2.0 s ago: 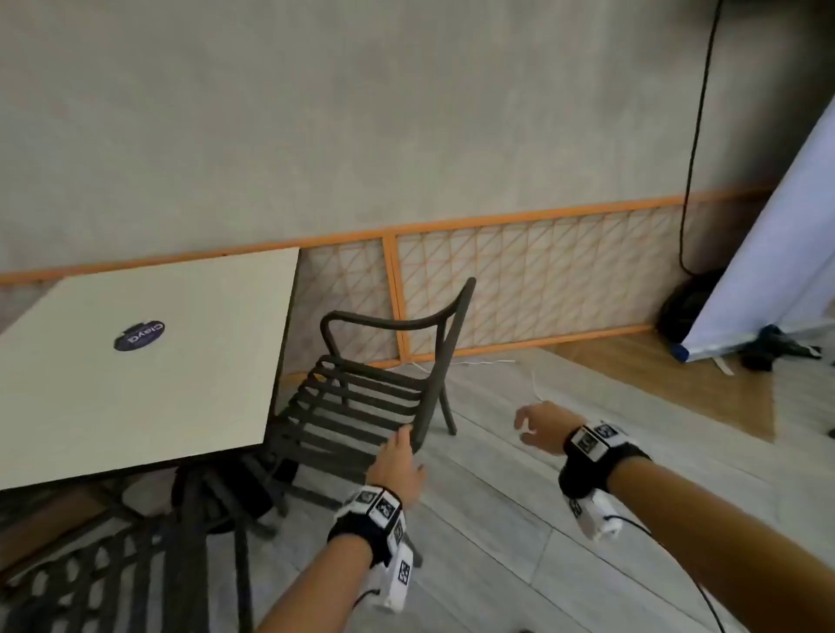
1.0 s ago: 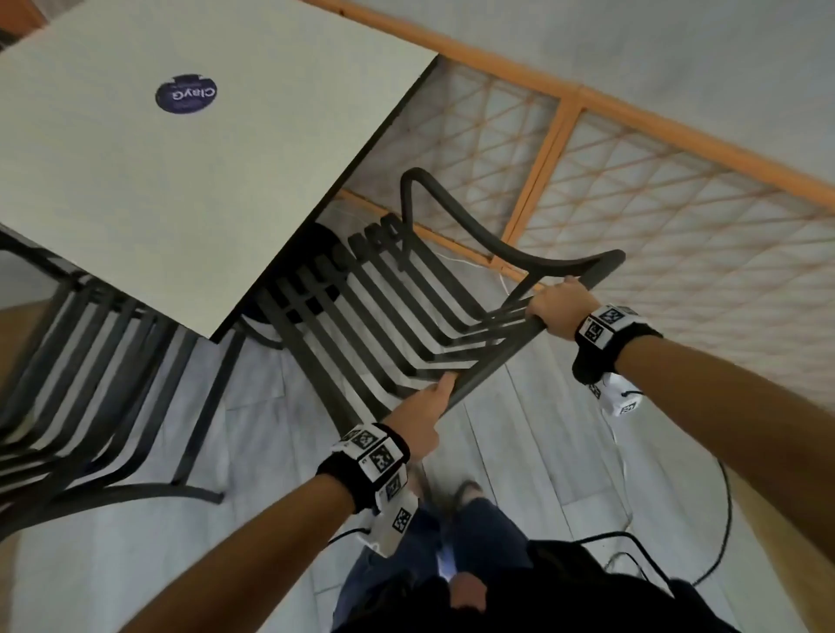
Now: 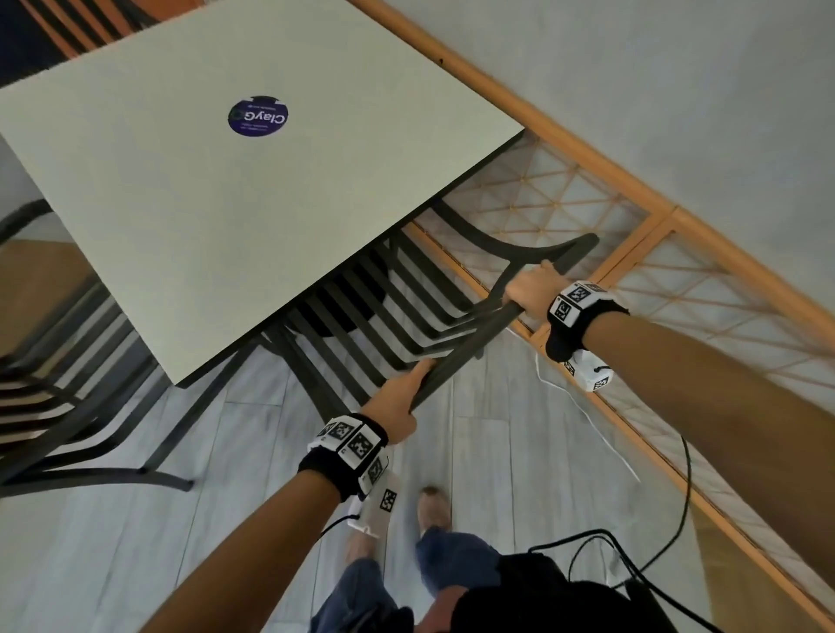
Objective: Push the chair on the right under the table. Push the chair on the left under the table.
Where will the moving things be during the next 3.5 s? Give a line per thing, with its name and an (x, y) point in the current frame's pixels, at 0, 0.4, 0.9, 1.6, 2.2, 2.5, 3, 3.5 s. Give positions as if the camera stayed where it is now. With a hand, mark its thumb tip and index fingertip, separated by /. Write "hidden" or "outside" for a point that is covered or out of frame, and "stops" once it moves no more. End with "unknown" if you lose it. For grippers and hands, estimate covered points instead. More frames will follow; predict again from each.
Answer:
dark slatted armchair: (411, 313) (414, 306) (407, 318) (353, 345) stops
dark slatted armchair: (72, 385) (72, 385) (72, 385) (72, 385) (77, 362) (79, 354) (80, 354) (73, 343)
left hand: (409, 412)/(438, 362) (414, 399)/(443, 351) (288, 490)/(285, 444) unknown
right hand: (520, 303)/(520, 308) (519, 292)/(517, 298) (493, 323)/(477, 308) unknown

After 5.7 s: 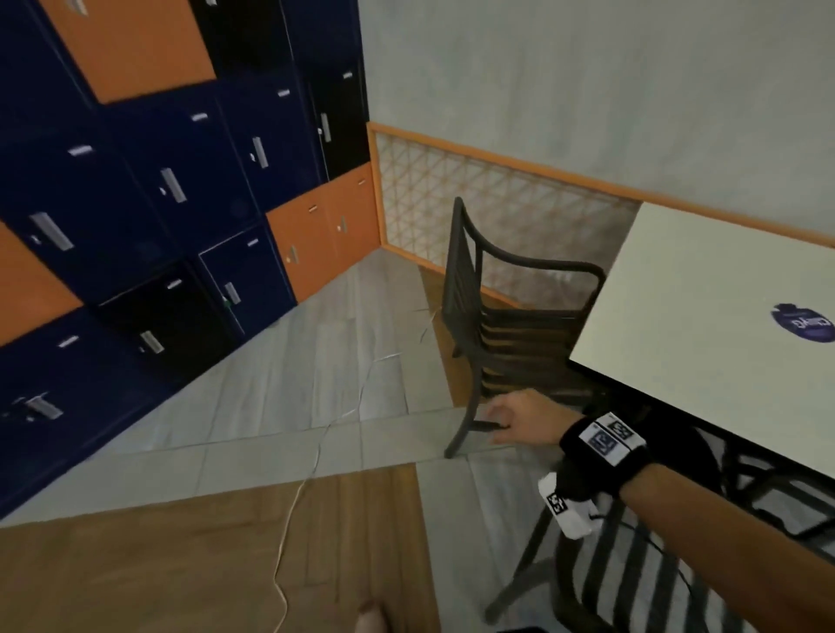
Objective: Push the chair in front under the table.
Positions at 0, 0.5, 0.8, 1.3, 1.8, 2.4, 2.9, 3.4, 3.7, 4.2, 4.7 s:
dark slatted armchair: (509, 326) (505, 301) (502, 284) (497, 251) (500, 232) (525, 222) (557, 229) (547, 229) (547, 229) (546, 251) (548, 251)

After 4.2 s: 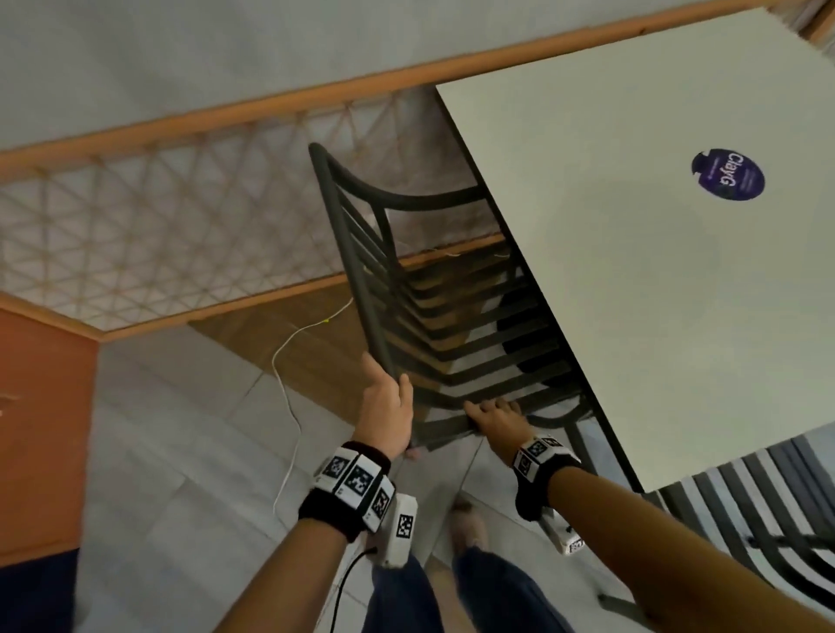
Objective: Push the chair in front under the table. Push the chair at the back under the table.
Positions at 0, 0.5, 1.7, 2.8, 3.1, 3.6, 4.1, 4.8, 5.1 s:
dark slatted armchair: (757, 522) (757, 522) (757, 522) outside outside outside outside outside outside
left hand: (404, 372)/(382, 343) (393, 362)/(386, 352) (424, 471)/(401, 455) (804, 610)/(785, 605) (736, 575)/(690, 588) (725, 601)/(682, 561) (751, 593)/(704, 548) (754, 627)/(709, 585) (742, 605)/(698, 564)
right hand: (480, 425)/(467, 404) (464, 428)/(455, 401) (525, 454)/(520, 449) outside outside outside outside outside outside

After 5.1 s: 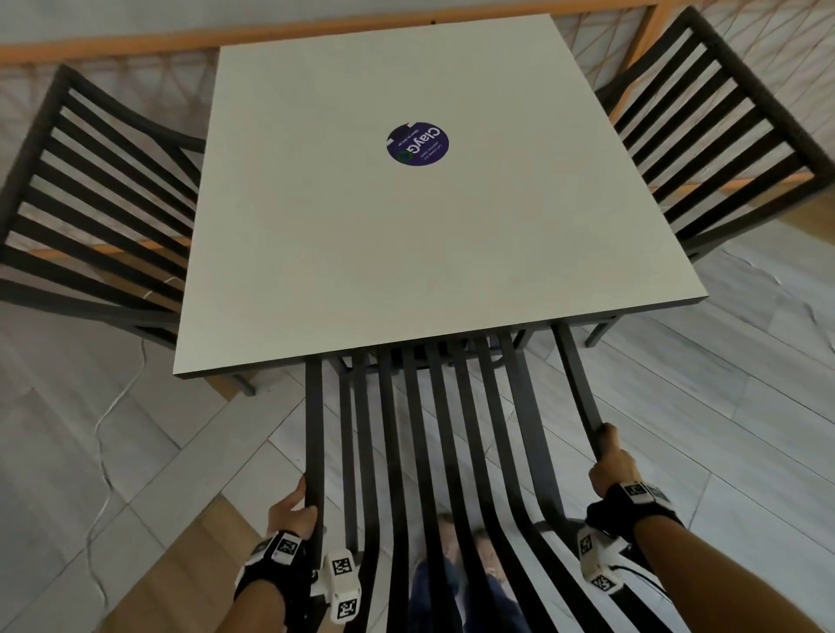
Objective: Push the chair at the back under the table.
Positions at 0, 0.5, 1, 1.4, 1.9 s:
dark slatted armchair: (705, 157) (705, 157) (705, 157) (705, 157) (651, 172)
dark slatted armchair: (437, 489) (451, 491) (512, 505) stops
left hand: (309, 516)/(306, 483) (353, 484)/(315, 464) (519, 437)/(471, 418) (700, 369)/(653, 353) (772, 254)/(731, 231)
right hand: (606, 468)/(603, 428) (601, 461)/(605, 435) (667, 428)/(663, 401) (800, 364)/(786, 336) outside/(819, 175)

